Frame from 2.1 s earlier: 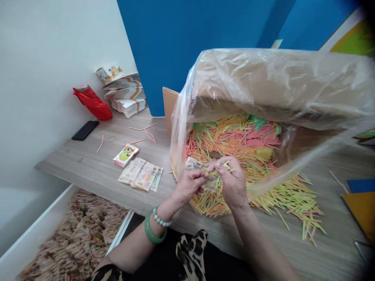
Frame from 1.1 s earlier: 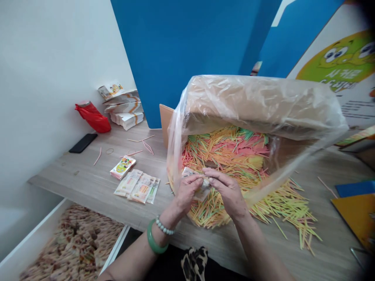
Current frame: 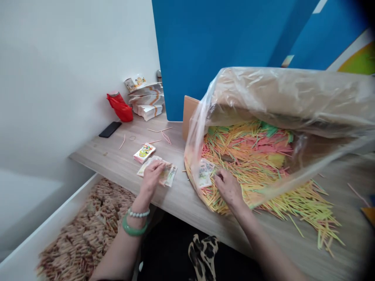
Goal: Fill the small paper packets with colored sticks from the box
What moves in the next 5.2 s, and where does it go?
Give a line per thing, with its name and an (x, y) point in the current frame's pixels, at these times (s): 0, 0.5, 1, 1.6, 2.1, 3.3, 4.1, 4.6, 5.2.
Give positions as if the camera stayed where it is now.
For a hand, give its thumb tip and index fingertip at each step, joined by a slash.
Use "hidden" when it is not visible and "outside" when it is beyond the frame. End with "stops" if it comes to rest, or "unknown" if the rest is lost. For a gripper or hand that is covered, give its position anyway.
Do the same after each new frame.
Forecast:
small printed packet: (205, 169) (207, 167) (220, 173) (218, 176) (213, 175) (217, 172) (216, 170) (213, 173) (217, 173)
bunch of colored sticks: hidden hidden hidden hidden hidden hidden (224, 175) (223, 173) (244, 168)
left hand: (167, 163)/(168, 167) (169, 162)/(169, 158) (223, 170)/(217, 173) (221, 176)/(215, 178) (218, 173)/(213, 173) (222, 170)/(222, 164) (221, 170)/(220, 170) (219, 170)/(215, 168) unknown
right hand: (213, 176)/(212, 178) (213, 174)/(206, 173) (236, 171)/(231, 170) (263, 161)/(258, 159) (265, 163)/(259, 161) (218, 170)/(217, 173) (217, 174)/(215, 170) (219, 176)/(216, 175) (242, 165)/(241, 167)

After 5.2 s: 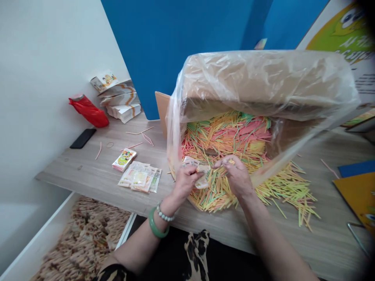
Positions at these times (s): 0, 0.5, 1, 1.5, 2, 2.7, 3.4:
small printed packet: (200, 173) (203, 172) (200, 175) (200, 171) (204, 173) (187, 190) (133, 175)
bunch of colored sticks: (225, 163) (214, 161) (211, 168) (205, 166) hidden hidden hidden
right hand: (222, 161)/(223, 163) (215, 155)/(216, 157) (215, 162)/(213, 164) (201, 167)/(199, 167) (209, 172)/(211, 174) (188, 192)/(187, 189) (192, 173)/(191, 174)

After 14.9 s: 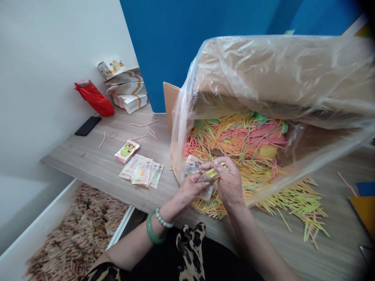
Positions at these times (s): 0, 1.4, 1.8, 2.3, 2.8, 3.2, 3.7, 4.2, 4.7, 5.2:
small printed packet: (204, 182) (209, 173) (204, 181) (150, 168) (145, 171) stops
small printed packet: hidden hidden hidden (193, 170) (192, 168) (196, 170) (206, 171) (203, 176) (195, 173) (206, 175)
left hand: (215, 184)/(212, 181) (210, 178)/(211, 165) (205, 178)/(206, 185) (158, 171)/(160, 173) (159, 169)/(158, 164) (189, 175)/(191, 168) (210, 176)/(206, 178) (206, 174)/(205, 172) (196, 171)/(198, 168) (206, 174)/(211, 170)
right hand: (215, 162)/(214, 164) (214, 174)/(215, 176) (201, 190)/(201, 185) (203, 186)/(203, 191) (193, 175)/(197, 174) (203, 174)/(203, 173) (246, 170)/(241, 167) (247, 165)/(244, 163) (257, 164)/(251, 162) (204, 175)/(201, 171)

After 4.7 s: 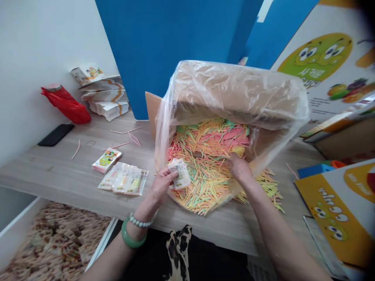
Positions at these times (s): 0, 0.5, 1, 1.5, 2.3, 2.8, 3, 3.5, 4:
small printed packet: (179, 173) (189, 174) (177, 168) (176, 171) (196, 172) (183, 169) (183, 169) (189, 171) (190, 170)
bunch of colored sticks: hidden hidden (206, 158) (199, 162) hidden hidden hidden (204, 168) (207, 156)
left hand: (180, 172)/(181, 169) (189, 173)/(193, 170) (178, 164)/(178, 162) (177, 167)/(178, 164) (196, 172)/(202, 167) (185, 166)/(185, 164) (186, 166)/(185, 163) (192, 169)/(192, 174) (196, 172)/(186, 180)
right hand: (230, 162)/(226, 160) (188, 175)/(185, 173) (206, 164)/(203, 163) (201, 166)/(199, 167) (188, 170)/(189, 169) (190, 172)/(186, 171) (188, 176)/(182, 174) (205, 157)/(206, 155) (211, 149)/(210, 146)

